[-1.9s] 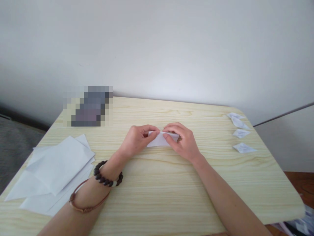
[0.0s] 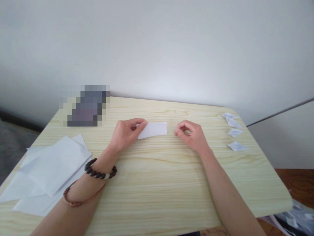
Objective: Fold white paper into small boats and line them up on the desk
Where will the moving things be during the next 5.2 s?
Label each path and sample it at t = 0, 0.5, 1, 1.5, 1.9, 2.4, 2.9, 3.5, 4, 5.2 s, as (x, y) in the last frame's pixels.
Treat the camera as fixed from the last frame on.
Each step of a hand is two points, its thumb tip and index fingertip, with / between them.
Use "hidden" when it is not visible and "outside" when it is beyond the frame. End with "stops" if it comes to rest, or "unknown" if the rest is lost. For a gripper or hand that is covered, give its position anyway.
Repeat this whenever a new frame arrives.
white paper being folded into a boat: (152, 130) (160, 139) (168, 135) (160, 141) (157, 142) (157, 138) (155, 136) stops
left hand: (148, 125)/(149, 127) (157, 135)/(159, 135) (148, 127)/(151, 127) (158, 134)/(159, 136) (156, 134)/(155, 136) (156, 134)/(158, 132) (154, 134)/(157, 130) stops
right hand: (176, 130)/(177, 133) (163, 137)/(160, 138) (170, 131)/(169, 133) (163, 136)/(162, 138) (164, 135)/(163, 136) (164, 132)/(164, 131) (164, 135)/(158, 132) (164, 137)/(157, 134) stops

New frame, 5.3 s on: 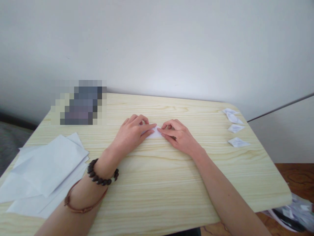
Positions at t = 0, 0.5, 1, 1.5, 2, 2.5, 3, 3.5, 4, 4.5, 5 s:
white paper being folded into a boat: (154, 133) (154, 132) (154, 132) (155, 133) (155, 132) (156, 133) (157, 132) (152, 139) (153, 140) (153, 143) (151, 145)
left hand: (152, 131)/(156, 127) (152, 131)/(156, 125) (152, 131)/(157, 126) (152, 131)/(156, 126) (154, 131)/(155, 127) (155, 130)/(155, 126) (154, 131)/(156, 125) (156, 131)/(154, 134) (157, 131)/(154, 134) (157, 133)/(155, 138) (156, 135)/(157, 138)
right hand: (163, 134)/(157, 133) (163, 134)/(157, 133) (164, 134)/(158, 135) (164, 135)/(157, 135) (166, 135)/(158, 135) (165, 133)/(157, 130) (168, 132)/(162, 130) (160, 134)/(161, 137) (162, 132)/(167, 141) (161, 135)/(161, 139) (160, 136)/(161, 141)

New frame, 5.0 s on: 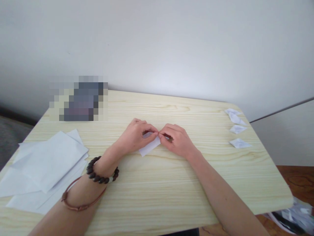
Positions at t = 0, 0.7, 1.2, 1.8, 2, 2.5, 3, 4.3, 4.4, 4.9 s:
white paper being folded into a boat: (152, 144) (154, 144) (154, 142) (155, 139) (154, 139) (155, 139) (156, 132) (159, 122) stops
left hand: (156, 134)/(157, 137) (153, 135)/(153, 139) (154, 133)/(154, 137) (149, 131)/(156, 132) (149, 132)/(156, 132) (152, 133)/(157, 132) (150, 128)/(155, 128) (154, 132)/(161, 128) (154, 132)/(160, 128) (155, 129)/(156, 129)
right hand: (161, 135)/(161, 140) (164, 135)/(165, 140) (165, 132)/(167, 138) (165, 128)/(171, 137) (165, 128)/(172, 138) (165, 128)/(169, 137) (167, 127)/(164, 124) (165, 128)/(165, 131) (165, 129)/(164, 131) (165, 131)/(163, 132)

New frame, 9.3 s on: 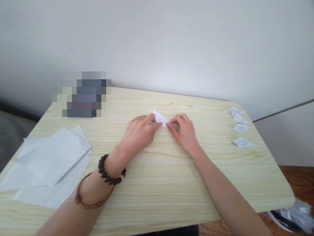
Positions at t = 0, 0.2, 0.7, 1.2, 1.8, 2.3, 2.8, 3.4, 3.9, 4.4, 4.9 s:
white paper being folded into a boat: (160, 119) (160, 119) (161, 119) (161, 120) (162, 122) (163, 124) (164, 124) stops
left hand: (155, 127)/(162, 125) (156, 128)/(161, 126) (158, 129)/(161, 126) (158, 129)/(161, 126) (160, 130)/(162, 128) (162, 129)/(160, 123) (160, 129)/(159, 124) (158, 126)/(161, 118) (157, 125)/(160, 119) (156, 124)/(161, 121) (156, 125)/(161, 122)
right hand: (168, 123)/(169, 124) (168, 123)/(169, 124) (165, 125)/(170, 124) (168, 125)/(171, 121) (171, 126)/(171, 121) (164, 128)/(169, 123) (174, 125)/(172, 119) (166, 126)/(166, 120) (167, 126)/(166, 122) (168, 125)/(165, 122) (170, 125)/(164, 123)

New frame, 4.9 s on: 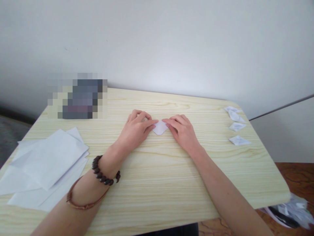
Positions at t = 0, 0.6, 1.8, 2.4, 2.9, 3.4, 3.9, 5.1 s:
white paper being folded into a boat: (160, 127) (160, 128) (158, 127) (157, 127) (156, 132) stops
left hand: (154, 125)/(158, 122) (153, 129)/(158, 126) (149, 133)/(151, 126) (141, 120)/(146, 119) (156, 131)/(156, 125) (154, 128)/(156, 127) (152, 126)/(152, 125) (154, 126)/(155, 128)
right hand: (168, 125)/(161, 123) (169, 130)/(160, 126) (167, 131)/(159, 124) (167, 129)/(165, 129) (163, 127)/(161, 122) (164, 126)/(162, 127) (164, 127)/(162, 127) (167, 129)/(161, 129)

